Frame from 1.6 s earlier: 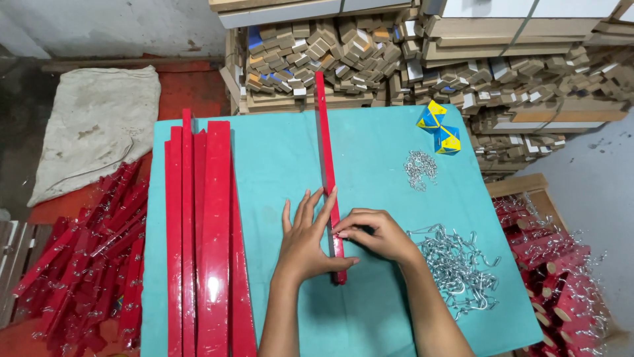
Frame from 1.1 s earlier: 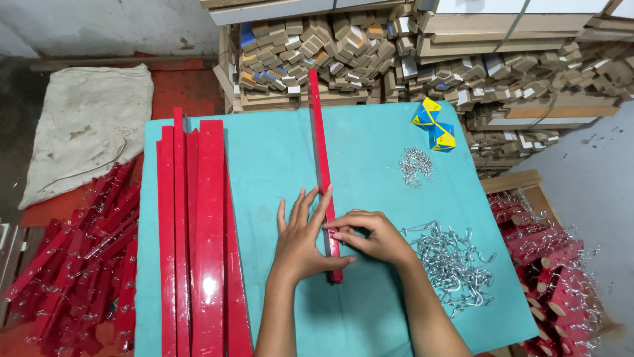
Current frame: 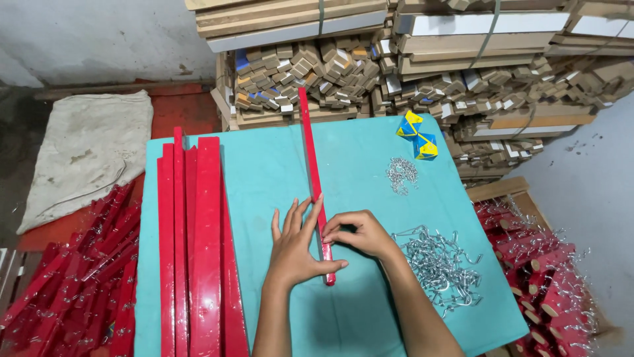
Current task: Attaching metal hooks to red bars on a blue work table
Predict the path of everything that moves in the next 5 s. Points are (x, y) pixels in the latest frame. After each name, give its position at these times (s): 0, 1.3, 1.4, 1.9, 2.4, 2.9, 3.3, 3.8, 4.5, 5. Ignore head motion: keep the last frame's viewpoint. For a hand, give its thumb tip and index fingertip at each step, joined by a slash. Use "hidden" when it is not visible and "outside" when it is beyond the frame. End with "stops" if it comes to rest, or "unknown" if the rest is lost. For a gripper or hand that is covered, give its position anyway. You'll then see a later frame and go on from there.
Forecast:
red wooden bar: (315, 183) (313, 185) (313, 184) (314, 182) (304, 189) (302, 185) (301, 182) (300, 181) (301, 181) (306, 189)
small metal eye screw: (324, 238) (322, 236) (324, 237) (321, 232) hidden hidden hidden hidden hidden (305, 250)
silver metal hook: hidden hidden hidden hidden hidden (417, 256) (415, 244) (339, 258) (339, 257) (344, 242)
left hand: (344, 271)/(321, 197) (345, 268)/(319, 197) (346, 268)/(319, 198) (345, 264)/(318, 195) (320, 264)/(300, 221) (328, 287)/(314, 241) (324, 284)/(313, 244) (326, 282)/(312, 248) (328, 286)/(313, 248) (337, 295)/(325, 252)
right hand: (324, 239)/(321, 235) (327, 236)/(319, 237) (327, 235)/(322, 235) (325, 238)/(318, 227) (420, 269)/(420, 254) (422, 263)/(413, 257) (416, 246)/(422, 245) (341, 254)/(341, 250) (338, 247)/(340, 250) (349, 241)/(345, 240)

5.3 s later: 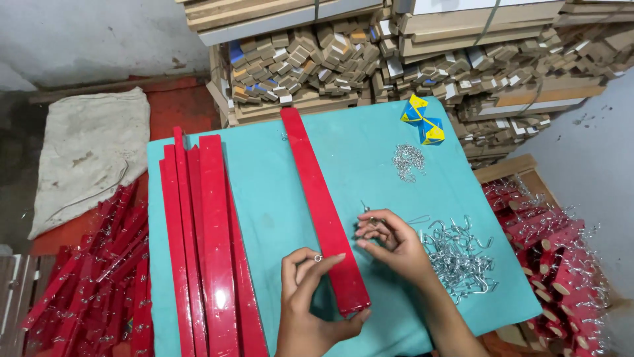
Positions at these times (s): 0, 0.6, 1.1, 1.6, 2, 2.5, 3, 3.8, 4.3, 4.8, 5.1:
red wooden bar: (320, 203) (438, 153) (334, 199) (325, 209) stops
small metal eye screw: (318, 258) (316, 173) (315, 116) (304, 141) stops
silver metal hook: (366, 211) hidden hidden (353, 260) (359, 292) (359, 293) (342, 317) (347, 305) stops
silver metal hook: hidden hidden hidden hidden hidden hidden hidden hidden (428, 226) (383, 225) (349, 251)
left hand: (367, 312)/(343, 260) (333, 303)/(311, 258) (340, 298)/(326, 239) (355, 327)/(333, 253) (354, 329)/(333, 251) (353, 329)/(332, 252) (349, 318)/(332, 252) (355, 328)/(333, 252) stops
right hand: (360, 245)/(361, 219) (431, 179)/(426, 171) (340, 150)/(342, 160) (353, 261)/(348, 248) (351, 300)/(361, 304) (354, 297)/(363, 304) (344, 319)/(354, 322) (393, 260)/(400, 246) (427, 227)/(432, 223) (381, 235)/(392, 226) (345, 255)/(358, 254)

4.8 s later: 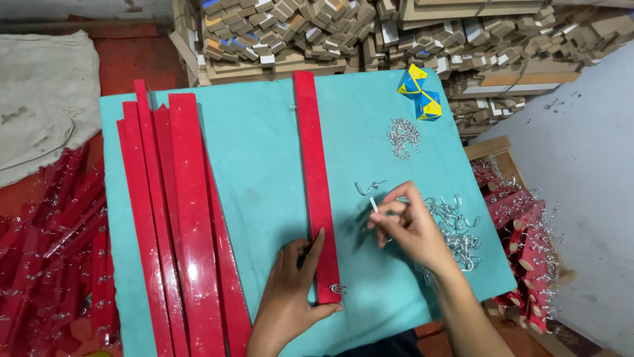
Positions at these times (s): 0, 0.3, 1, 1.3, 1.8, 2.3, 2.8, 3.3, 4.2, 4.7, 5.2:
silver metal hook: (374, 206) (338, 232) (329, 231) (336, 233) (336, 230) (337, 235) stops
silver metal hook: (369, 187) (369, 187) (369, 187) (369, 187) (369, 187) (369, 187) (364, 181) (332, 172) (325, 170) (322, 172) (329, 182)
left hand: (344, 309)/(321, 232) (344, 308)/(321, 232) (344, 308)/(311, 226) (345, 308)/(304, 225) (344, 311)/(326, 229) (342, 311)/(321, 244) (346, 316)/(323, 231) (343, 312)/(325, 232) (343, 311)/(323, 230) (343, 314)/(324, 233) (365, 315)/(326, 221)
right hand: (375, 217)/(387, 208) (335, 237)/(348, 236) (326, 237)/(331, 229) (321, 206)/(332, 210) (338, 195)/(329, 210) (317, 204)/(324, 221) (369, 190)/(374, 189) (331, 174)/(332, 176) (327, 175)/(335, 175) (320, 180)/(324, 172) (397, 220)/(401, 213)

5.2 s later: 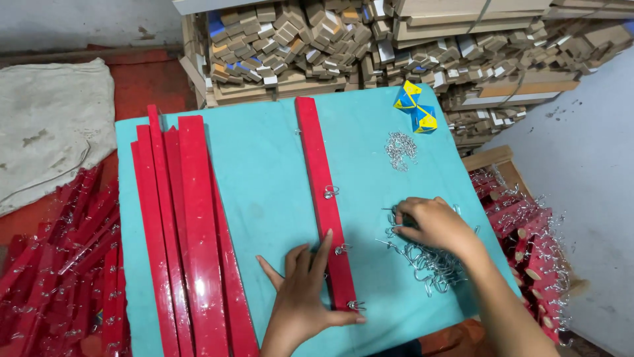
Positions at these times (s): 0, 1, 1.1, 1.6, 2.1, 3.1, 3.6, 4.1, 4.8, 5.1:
silver metal hook: (393, 215) (357, 165) (352, 149) (332, 143) (321, 144) stops
silver metal hook: hidden hidden hidden hidden hidden hidden (384, 230) (371, 231) (352, 141) (326, 105)
left hand: (367, 325)/(326, 233) (357, 331)/(335, 250) (361, 325)/(336, 251) (347, 314)/(336, 248) (359, 338)/(336, 247) (360, 328)/(338, 249) (360, 331)/(339, 248) (351, 312)/(336, 247) (348, 314)/(336, 243) (340, 276)/(336, 243)
right hand: (397, 231)/(400, 224) (351, 172)/(374, 165) (343, 154)/(355, 153) (325, 144)/(331, 150) (323, 147)/(325, 149) (399, 237)/(392, 235) (385, 234)/(382, 238) (375, 237)/(372, 234) (350, 132)/(352, 129) (324, 100)/(325, 97)

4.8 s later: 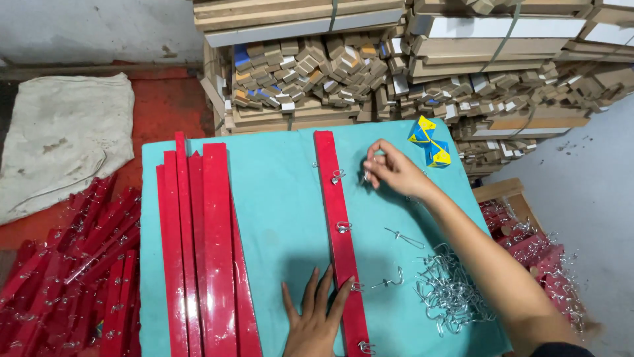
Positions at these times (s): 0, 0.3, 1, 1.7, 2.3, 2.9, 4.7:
red wooden bar: (341, 240) (340, 240) (340, 238) (340, 238) (340, 240) (340, 239) (536, 277)
silver metal hook: (356, 287) (356, 287) (356, 287) (356, 287) (356, 287) (356, 287) (512, 328)
silver metal hook: (344, 227) (344, 227) (344, 227) (344, 227) (344, 227) (344, 227) (543, 275)
silver metal hook: (337, 177) (337, 177) (337, 177) (337, 177) (337, 177) (337, 177) (616, 243)
silver metal hook: (368, 175) (343, 137) (340, 133) (340, 134) (336, 136) (332, 140) outside
left hand: (357, 349)/(350, 278) (351, 309)/(349, 277) (356, 301)/(351, 274) (354, 302)/(353, 273) (358, 311)/(351, 276) (352, 294)/(351, 276) unknown
right hand: (367, 165)/(368, 163) (341, 132)/(343, 129) (340, 129)/(348, 129) (340, 129)/(349, 130) (335, 128)/(343, 130) (336, 132)/(337, 133) (559, 262)/(560, 256)

